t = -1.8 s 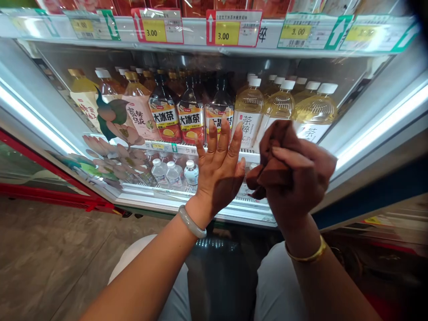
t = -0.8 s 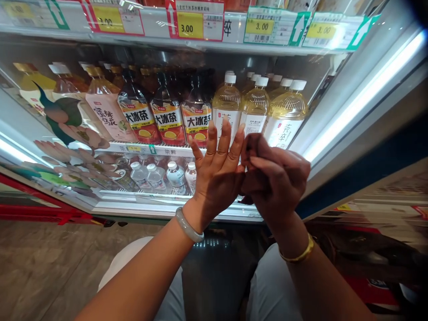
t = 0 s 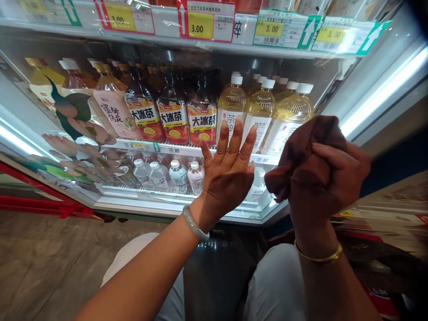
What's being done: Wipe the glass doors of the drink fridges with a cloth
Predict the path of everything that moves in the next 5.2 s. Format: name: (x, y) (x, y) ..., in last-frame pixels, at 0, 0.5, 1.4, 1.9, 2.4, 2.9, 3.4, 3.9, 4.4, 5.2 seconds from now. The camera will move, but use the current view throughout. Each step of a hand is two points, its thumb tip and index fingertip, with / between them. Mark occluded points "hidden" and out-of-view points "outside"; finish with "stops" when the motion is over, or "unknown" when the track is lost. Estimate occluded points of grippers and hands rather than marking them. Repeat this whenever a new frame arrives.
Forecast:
brown cloth: (308, 159) (308, 158) (291, 157) (289, 156) (289, 154) (285, 156) (284, 154) (283, 154) (280, 157) (244, 173)
left hand: (250, 165)/(254, 129) (249, 165)/(252, 129) (240, 160)/(241, 122) (239, 160)/(237, 122) (238, 160)/(238, 122) (234, 156)/(227, 117) (231, 158)/(228, 122) (232, 159)/(231, 123) (223, 155)/(219, 117) (224, 155)/(221, 117)
right hand: (296, 162)/(313, 146) (296, 162)/(314, 146) (274, 160)/(294, 146) (276, 159)/(292, 145) (276, 161)/(293, 144) (275, 161)/(288, 146) (274, 159)/(288, 144) (270, 159)/(284, 144) (267, 160)/(282, 144) (241, 173)/(243, 164)

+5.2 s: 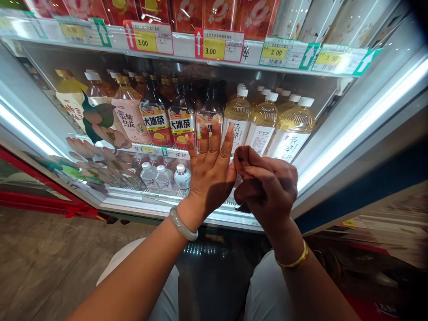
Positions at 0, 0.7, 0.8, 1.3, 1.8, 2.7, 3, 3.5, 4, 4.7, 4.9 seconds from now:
brown cloth: (250, 178) (275, 168) (270, 170) (250, 175) (242, 171) (224, 157) (194, 168) (183, 156) (184, 142) (172, 153) (168, 158)
left hand: (231, 161)/(232, 128) (230, 163)/(231, 128) (230, 163)/(232, 129) (230, 163)/(232, 129) (224, 167)/(225, 136) (192, 165)/(184, 133) (181, 163)/(168, 129) (169, 158)/(149, 123) (161, 153)/(136, 118) (172, 156)/(154, 122) (171, 157)/(151, 123)
right hand: (247, 178)/(249, 170) (266, 172)/(277, 161) (262, 173)/(271, 162) (251, 176)/(256, 164) (237, 173)/(245, 162) (216, 160)/(222, 143) (197, 165)/(193, 148) (187, 154)/(178, 141) (184, 144)/(178, 129) (175, 155)/(168, 141) (170, 159)/(163, 150)

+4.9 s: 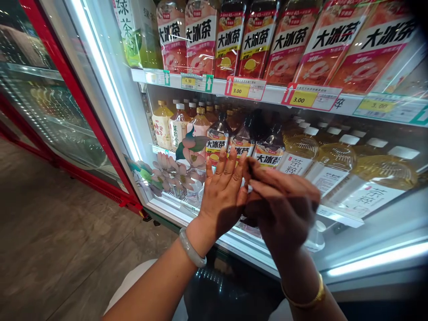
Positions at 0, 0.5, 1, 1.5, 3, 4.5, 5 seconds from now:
brown cloth: (255, 192) (258, 191) (261, 191) (266, 191) (322, 188) outside outside
left hand: (244, 185)/(243, 156) (244, 185)/(244, 155) (243, 184)/(242, 154) (239, 182)/(239, 152) (259, 181)/(272, 151) (346, 187)/(404, 149) (367, 199)/outside
right hand: (255, 192)/(255, 184) (256, 192)/(256, 184) (258, 192)/(260, 183) (263, 191)/(266, 184) (309, 191)/(321, 178) outside outside

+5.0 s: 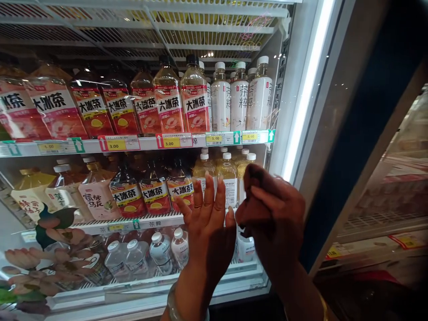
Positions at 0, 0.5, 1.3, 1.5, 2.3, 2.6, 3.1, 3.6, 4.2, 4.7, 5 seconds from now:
brown cloth: (255, 202) (264, 195) (271, 196) (279, 196) (273, 202) (253, 211) (250, 210) (262, 203) (240, 223) (238, 223) (264, 203)
left hand: (224, 209)/(220, 182) (229, 212)/(225, 185) (236, 214)/(233, 186) (237, 214)/(236, 186) (239, 215)/(238, 187) (231, 211)/(231, 183) (225, 208)/(219, 179) (225, 208)/(221, 180) (226, 210)/(220, 181) (223, 211)/(218, 183) (221, 210)/(218, 181)
right hand: (251, 209)/(252, 192) (259, 203)/(260, 186) (267, 205)/(265, 192) (277, 204)/(274, 190) (272, 208)/(269, 197) (257, 215)/(255, 204) (247, 216)/(247, 201) (262, 210)/(262, 196) (239, 221)/(237, 209) (237, 221)/(234, 209) (261, 209)/(258, 196)

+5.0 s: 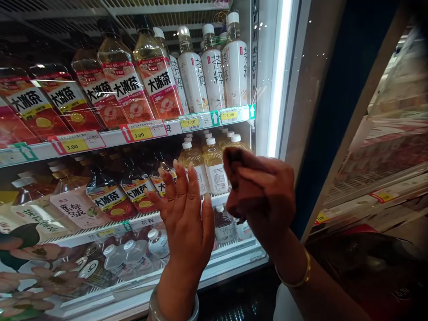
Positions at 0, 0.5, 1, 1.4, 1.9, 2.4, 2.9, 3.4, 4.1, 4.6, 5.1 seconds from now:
brown cloth: (243, 184) (237, 188) (223, 197) (204, 215) (202, 217) (203, 220) (200, 222) (200, 224) (220, 197) (224, 194) (221, 199)
left hand: (205, 198)/(192, 168) (203, 200)/(189, 170) (198, 202)/(183, 172) (198, 204)/(180, 174) (196, 204)/(179, 174) (197, 203)/(179, 173) (196, 203)/(174, 173) (195, 203)/(173, 174) stops
right hand: (241, 190)/(236, 177) (232, 193)/(229, 180) (220, 201)/(216, 187) (204, 211)/(199, 200) (203, 212)/(198, 200) (205, 210)/(199, 200) (202, 214)/(196, 204) (201, 215)/(195, 204) (213, 204)/(210, 191) (221, 198)/(216, 183) (218, 202)/(213, 190)

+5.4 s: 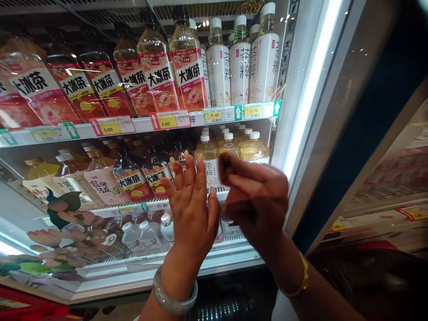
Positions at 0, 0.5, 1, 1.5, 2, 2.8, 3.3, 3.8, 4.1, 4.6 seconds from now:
brown cloth: (236, 190) (208, 196) (188, 198) (169, 205) (162, 209) (145, 223) (148, 220) (115, 211) (72, 213) outside
left hand: (212, 192)/(201, 161) (197, 197)/(183, 167) (173, 202)/(153, 172) (163, 206)/(142, 175) (149, 207)/(125, 177) (134, 214)/(109, 185) (135, 211)/(108, 183) (115, 208)/(74, 180) (105, 206)/(50, 176) (52, 176)/outside
right hand: (235, 194)/(231, 180) (210, 200)/(205, 187) (189, 204)/(182, 190) (172, 209)/(163, 197) (163, 214)/(159, 200) (147, 222)/(140, 211) (154, 221)/(146, 209) (122, 205)/(108, 194) (86, 203)/(64, 189) outside

